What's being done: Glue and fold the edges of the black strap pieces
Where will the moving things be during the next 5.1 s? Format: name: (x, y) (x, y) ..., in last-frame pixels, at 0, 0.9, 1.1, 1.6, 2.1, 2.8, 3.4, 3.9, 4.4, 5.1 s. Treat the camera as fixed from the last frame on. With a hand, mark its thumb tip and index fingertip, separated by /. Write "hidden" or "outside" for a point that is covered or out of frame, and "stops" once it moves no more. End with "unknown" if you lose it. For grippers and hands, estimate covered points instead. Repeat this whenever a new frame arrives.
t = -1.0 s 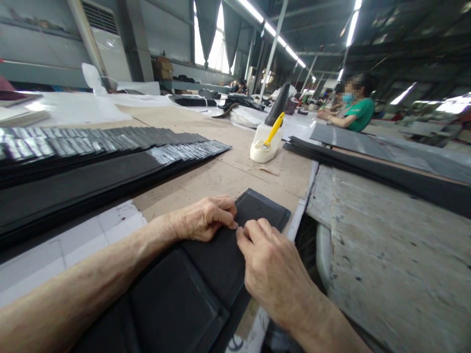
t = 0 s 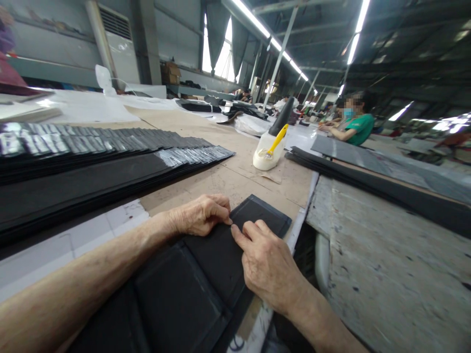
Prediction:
black strap piece: (219, 265) (228, 286) (235, 284) (243, 275) (246, 269) (249, 266) (248, 271) (244, 276) (242, 273) (217, 249)
left hand: (222, 218)/(231, 228) (234, 267)/(236, 262) (232, 264)/(235, 258) (235, 263)/(238, 255) (235, 263)/(238, 256) (234, 263)/(236, 256) (235, 264)/(235, 256) (235, 265)/(235, 256) (232, 262)/(238, 258) (220, 221)/(226, 214)
right hand: (245, 246)/(231, 227) (251, 242)/(231, 229) (246, 234)/(228, 229) (234, 224)/(221, 218) (233, 224)/(220, 221) (233, 227)/(220, 218) (235, 226)/(223, 215) (236, 226)/(223, 216) (232, 227)/(228, 219) (233, 242)/(242, 241)

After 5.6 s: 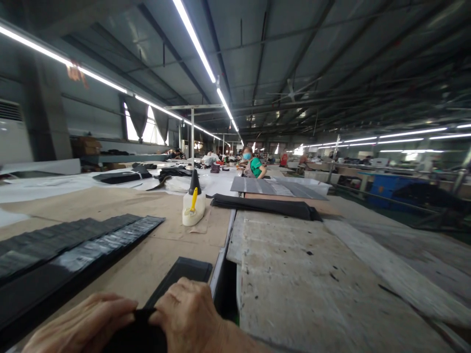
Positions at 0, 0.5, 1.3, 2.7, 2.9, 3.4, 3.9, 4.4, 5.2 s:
black strap piece: (138, 333) (152, 342) (141, 349) hidden outside outside stops
black strap piece: (184, 275) (184, 275) (184, 275) (168, 304) (169, 308) (161, 332) (165, 329) (165, 330) (168, 326)
right hand: (149, 321)/(159, 319) (183, 318)/(186, 332) (182, 301)/(180, 300) (192, 275)/(195, 269) (193, 274)/(195, 272) (182, 301)/(187, 284) (199, 322)/(188, 304) (199, 318)/(187, 303) (205, 303)/(195, 296)

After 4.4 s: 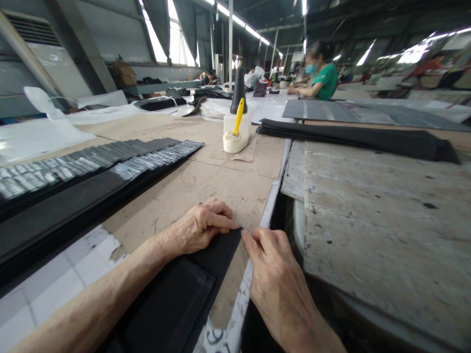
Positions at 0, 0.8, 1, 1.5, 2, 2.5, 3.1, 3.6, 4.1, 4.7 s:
left hand: (225, 226)/(242, 228) (227, 226)/(244, 227) (228, 226)/(243, 224) (233, 227)/(240, 224) (237, 219)/(236, 225) (236, 224)/(241, 224) stops
right hand: (256, 251)/(240, 232) (264, 238)/(250, 228) (262, 246)/(243, 234) (261, 245)/(244, 224) (248, 252)/(234, 238) (251, 252)/(238, 237) (256, 251)/(244, 235) (256, 249)/(243, 235) (253, 248)/(244, 236) (257, 244)/(240, 232)

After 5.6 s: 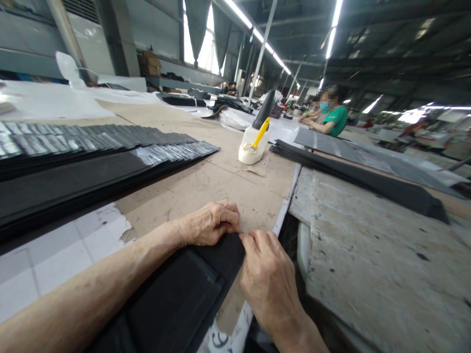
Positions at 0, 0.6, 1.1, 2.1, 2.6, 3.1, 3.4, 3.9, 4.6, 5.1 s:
black strap piece: (224, 257) (220, 250) (217, 247) (211, 245) (221, 250) (230, 284) (238, 279) (239, 271) (239, 269) (240, 262)
left hand: (231, 227)/(238, 237) (225, 221)/(232, 227) (222, 219)/(230, 220) (220, 214)/(220, 217) (216, 203)/(218, 201) (234, 274)/(231, 245) (231, 270)/(232, 245) (229, 270)/(230, 246) (229, 269)/(231, 246) (229, 268)/(227, 253)
right hand: (250, 246)/(238, 240) (247, 247)/(236, 236) (242, 237)/(232, 236) (231, 227)/(222, 226) (240, 234)/(234, 232) (239, 238)/(235, 241) (228, 223)/(230, 226) (232, 216)/(231, 225) (236, 221)/(228, 225) (235, 224)/(222, 223)

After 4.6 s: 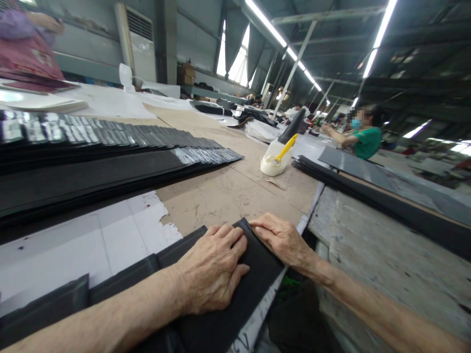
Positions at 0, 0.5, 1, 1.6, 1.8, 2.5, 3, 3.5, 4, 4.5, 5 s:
left hand: (250, 266)/(251, 247) (249, 265)/(246, 253) (249, 266)/(245, 256) (249, 265)/(246, 251) (250, 266)/(247, 251) (248, 266)/(246, 251) (248, 266)/(246, 253) (248, 264)/(245, 252) (249, 264)/(245, 253) (248, 266)/(250, 245) (248, 265)/(248, 248)
right hand: (257, 226)/(248, 228) (256, 229)/(243, 225) (255, 228)/(240, 225) (256, 228)/(239, 221) (262, 231)/(247, 224) (259, 236)/(243, 232) (261, 233)/(245, 227) (260, 234)/(243, 236) (258, 231)/(240, 227) (268, 237)/(254, 231) (264, 238)/(248, 241)

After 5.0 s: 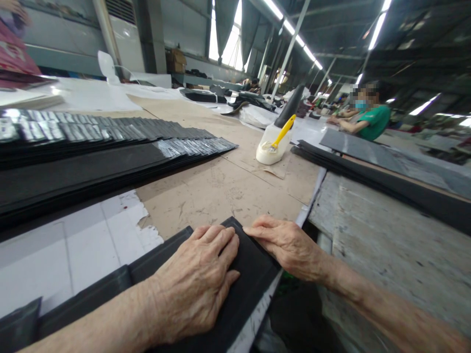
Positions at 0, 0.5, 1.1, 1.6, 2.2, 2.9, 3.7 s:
black strap piece: (252, 267) (250, 271) (244, 262) (237, 309) (236, 269) (230, 257) (229, 261)
left hand: (237, 270)/(239, 248) (237, 271)/(241, 249) (229, 231)/(225, 199) (229, 233)/(226, 240) (217, 210)/(218, 222) (214, 198)/(213, 212) (219, 203)/(219, 210)
right hand: (257, 236)/(239, 240) (265, 233)/(250, 233) (257, 235)/(260, 250) (238, 228)/(257, 264) (271, 255)/(292, 287) (264, 243)/(267, 256) (244, 221)/(248, 230)

